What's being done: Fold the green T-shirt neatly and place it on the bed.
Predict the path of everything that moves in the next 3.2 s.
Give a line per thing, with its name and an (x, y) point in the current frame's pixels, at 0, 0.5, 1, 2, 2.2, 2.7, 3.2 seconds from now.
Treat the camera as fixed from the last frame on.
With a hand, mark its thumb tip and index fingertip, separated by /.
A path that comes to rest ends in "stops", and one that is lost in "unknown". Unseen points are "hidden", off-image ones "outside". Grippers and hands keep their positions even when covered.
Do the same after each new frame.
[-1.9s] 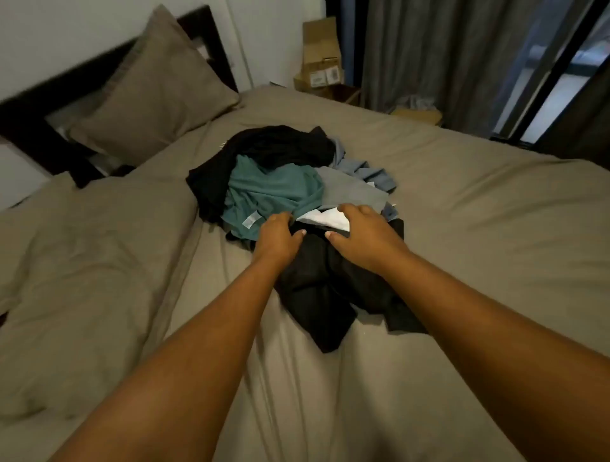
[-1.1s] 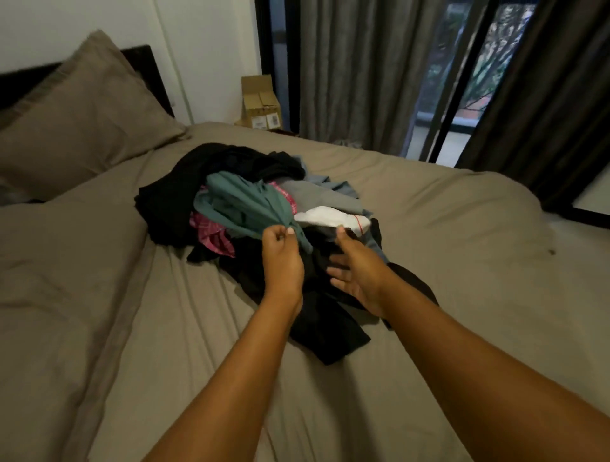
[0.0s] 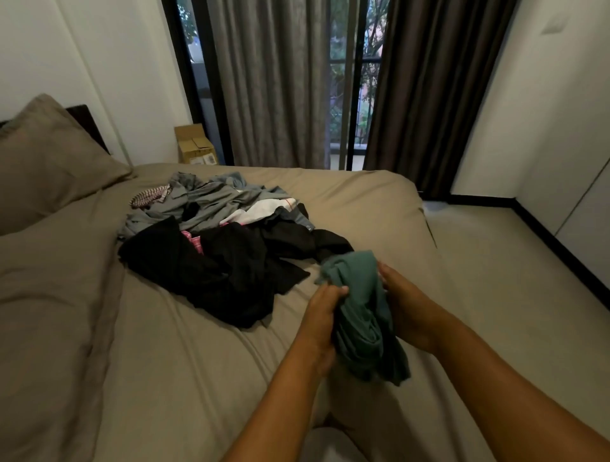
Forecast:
green T-shirt: (362, 314) (406, 335) (437, 268) (350, 206) (351, 217) (362, 225) (321, 223)
left hand: (348, 293)/(360, 284) (379, 286)/(363, 294) (388, 176)/(374, 146) outside outside (164, 41)/(170, 39) (320, 9)/(317, 19)
right hand: (370, 264)/(351, 282) (421, 257)/(421, 268) (507, 151)/(482, 123) (427, 113)/(406, 101) (472, 86)/(453, 95) (568, 65)/(551, 48) (338, 111)/(340, 107)

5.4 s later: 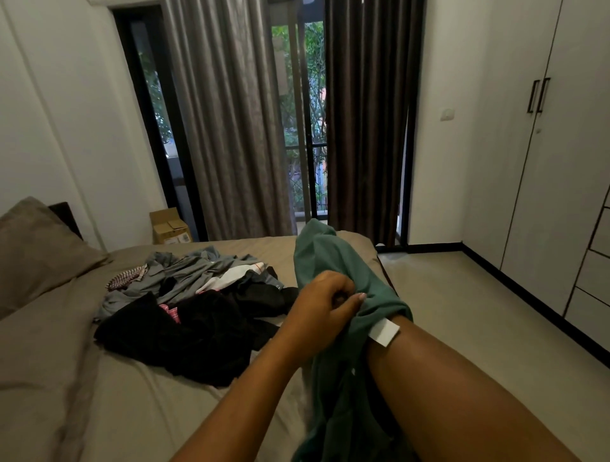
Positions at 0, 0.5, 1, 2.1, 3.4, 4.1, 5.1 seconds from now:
green T-shirt: (343, 333) (350, 340) (326, 327) (291, 325) (288, 304) (298, 317) (296, 337)
left hand: (365, 290)/(353, 298) (366, 342)/(354, 316) (271, 241)/(269, 239) (266, 247)/(273, 249) (279, 244)/(286, 242) (240, 269)/(246, 260) (297, 264)/(294, 259)

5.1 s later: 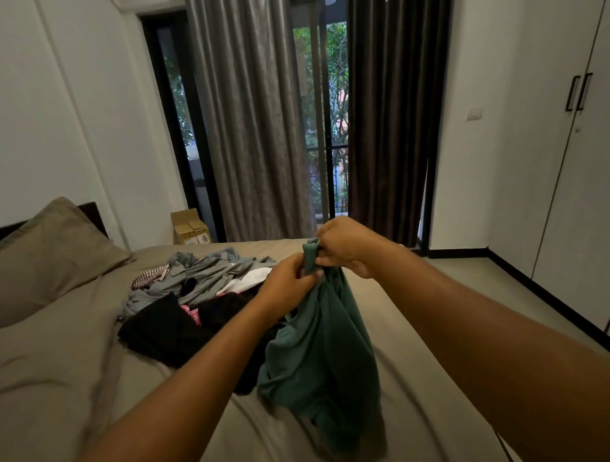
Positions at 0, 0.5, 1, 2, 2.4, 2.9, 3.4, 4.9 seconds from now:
green T-shirt: (324, 348) (313, 333) (325, 318) (328, 333) (336, 303) (322, 322) (337, 328) (351, 285)
left hand: (326, 271)/(323, 265) (297, 230)/(303, 232) (283, 222)/(292, 226) (326, 249)/(325, 238) (313, 268)/(311, 274) (317, 216)/(322, 222) (291, 229)/(299, 236) (272, 202)/(279, 222)
right hand: (312, 231)/(308, 238) (320, 267)/(315, 273) (339, 262)/(335, 268) (323, 243)/(322, 235) (353, 184)/(349, 185) (317, 253)/(329, 241) (359, 219)/(357, 225) (399, 134)/(395, 158)

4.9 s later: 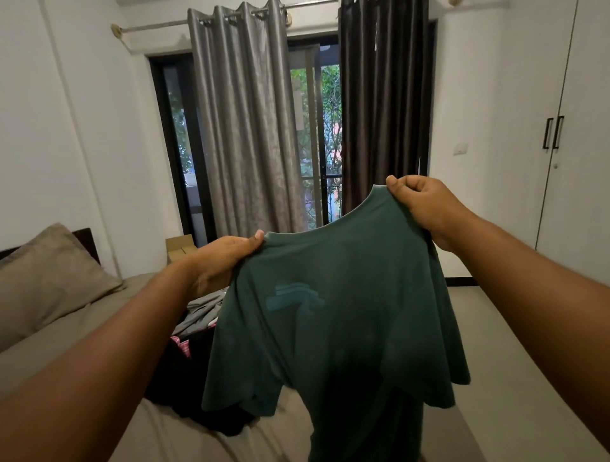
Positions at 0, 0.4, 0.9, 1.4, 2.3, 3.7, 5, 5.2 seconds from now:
green T-shirt: (343, 319) (339, 296) (309, 286) (329, 296) (335, 313) (321, 327) (352, 371) (356, 364)
left hand: (268, 237)/(274, 255) (244, 180)/(247, 189) (260, 194)/(264, 214) (259, 204)/(260, 224) (251, 226)/(257, 220) (218, 219)/(213, 223) (256, 281)/(261, 313) (279, 282)/(283, 299)
right hand: (386, 176)/(383, 198) (385, 164)/(382, 179) (381, 149)/(373, 153) (381, 155)/(371, 162) (380, 180)/(383, 183) (410, 190)/(409, 195) (436, 271)/(430, 280) (428, 267)/(420, 275)

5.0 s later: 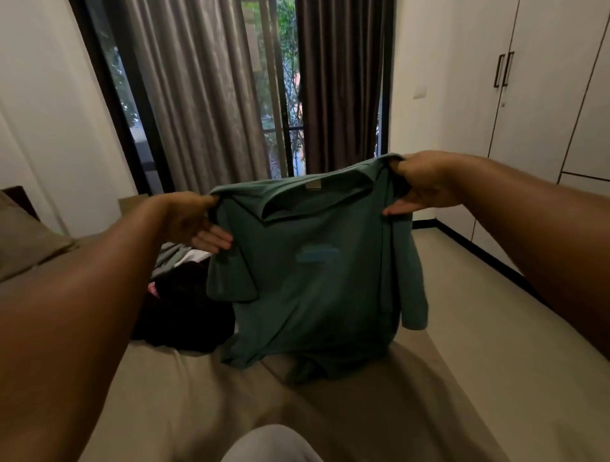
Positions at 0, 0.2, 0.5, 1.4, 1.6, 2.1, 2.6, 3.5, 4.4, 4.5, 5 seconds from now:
green T-shirt: (315, 271) (320, 272) (314, 229) (304, 305) (297, 337) (306, 370) (313, 381) (305, 385) (300, 398) (303, 396) (282, 414)
left hand: (214, 198)/(224, 231) (241, 204)/(247, 224) (261, 141)/(270, 150) (204, 358)/(209, 352) (191, 432)/(192, 421) outside (277, 394)/(259, 371) (181, 425)/(184, 408) outside outside outside
right hand: (389, 169)/(383, 181) (383, 177)/(376, 186) (364, 142)/(354, 141) (391, 352)/(375, 335) (401, 412)/(384, 377) outside/(397, 453) (360, 394)/(370, 366) (418, 390)/(412, 368) (443, 403)/(465, 404) (435, 385)/(455, 396) (341, 316)/(338, 315)

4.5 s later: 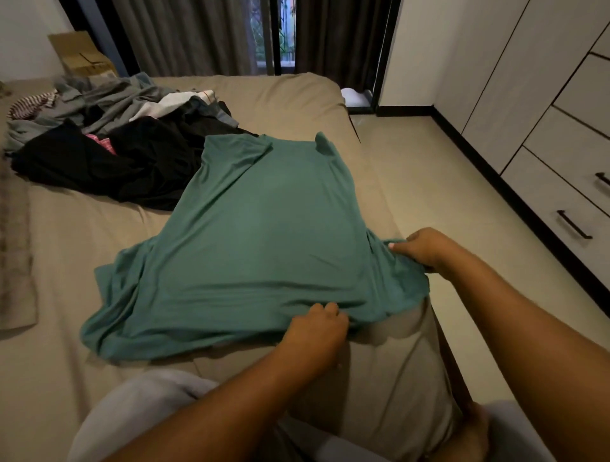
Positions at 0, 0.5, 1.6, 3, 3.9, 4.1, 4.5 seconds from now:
green T-shirt: (267, 248) (243, 255) (227, 248) (213, 245) (219, 245) stops
left hand: (336, 358)/(334, 324) (307, 367)/(302, 360) (127, 251)/(126, 255) (92, 246)/(79, 252) (77, 257)/(74, 251) (66, 250)/(66, 234) (59, 274)/(51, 265)
right hand: (386, 246)/(402, 255) (308, 176)/(306, 176) (227, 329)/(229, 323) (197, 304)/(177, 251) stops

